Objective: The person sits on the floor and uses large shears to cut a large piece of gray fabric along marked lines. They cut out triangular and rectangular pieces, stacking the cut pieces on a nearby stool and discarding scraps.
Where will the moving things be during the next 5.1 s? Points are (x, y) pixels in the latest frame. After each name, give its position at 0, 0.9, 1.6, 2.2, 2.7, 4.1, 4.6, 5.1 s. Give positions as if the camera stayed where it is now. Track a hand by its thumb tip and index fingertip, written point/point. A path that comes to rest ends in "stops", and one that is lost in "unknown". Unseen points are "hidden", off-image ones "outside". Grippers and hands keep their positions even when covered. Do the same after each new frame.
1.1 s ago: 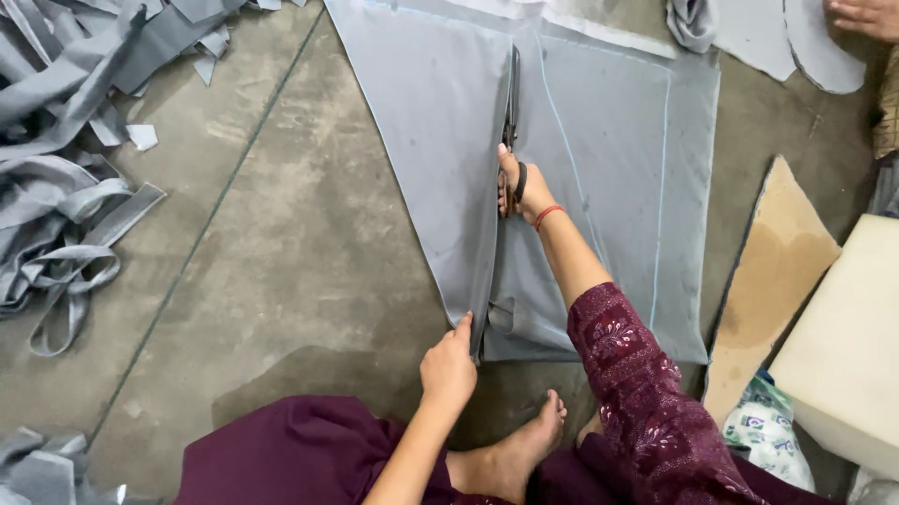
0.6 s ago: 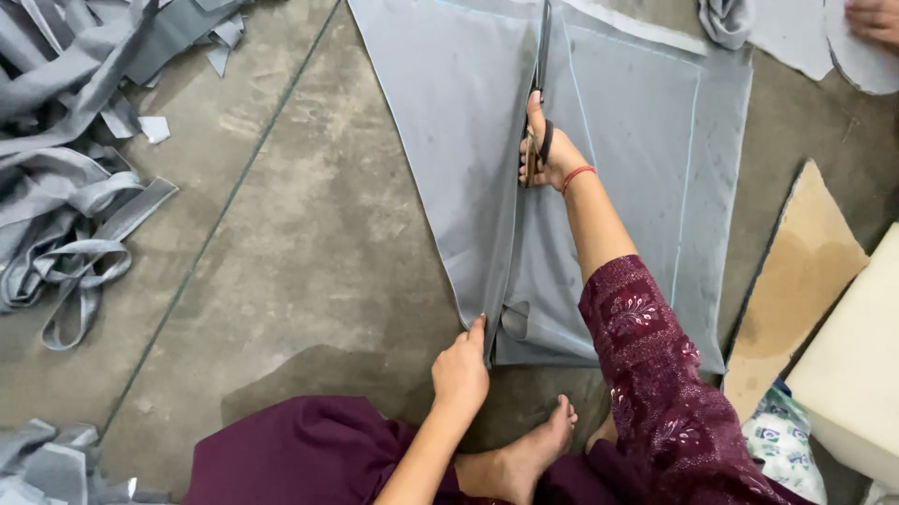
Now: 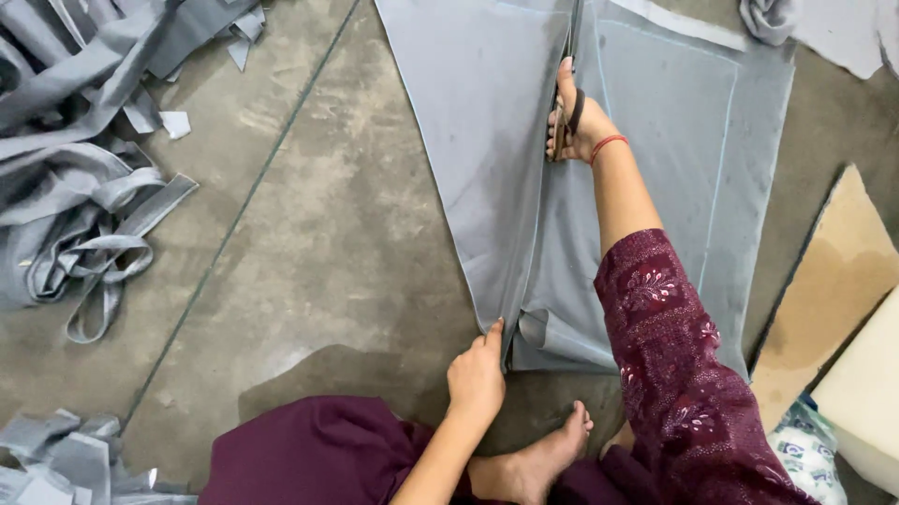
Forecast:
large metal shears: (569, 70) (591, 90) (575, 433) (520, 375) (495, 374) (594, 433) (552, 454) (441, 439)
triangular gray fabric panel: (478, 126) (486, 122) (462, 177) (450, 191) (452, 198) (450, 182) (304, 262) (270, 301)
left hand: (485, 360)/(494, 319) (473, 360)/(488, 326) (439, 394)/(401, 373) (421, 383)/(400, 384) (423, 385)/(406, 387) (401, 360)/(375, 329) (124, 369)/(25, 339) (384, 349)/(374, 328)
right hand: (565, 62)/(549, 106) (589, 88)/(581, 137) (594, 449)/(645, 454) (530, 397)/(563, 381) (510, 394)/(548, 372) (626, 471)/(638, 438) (562, 488)/(572, 474) (462, 452)/(456, 496)

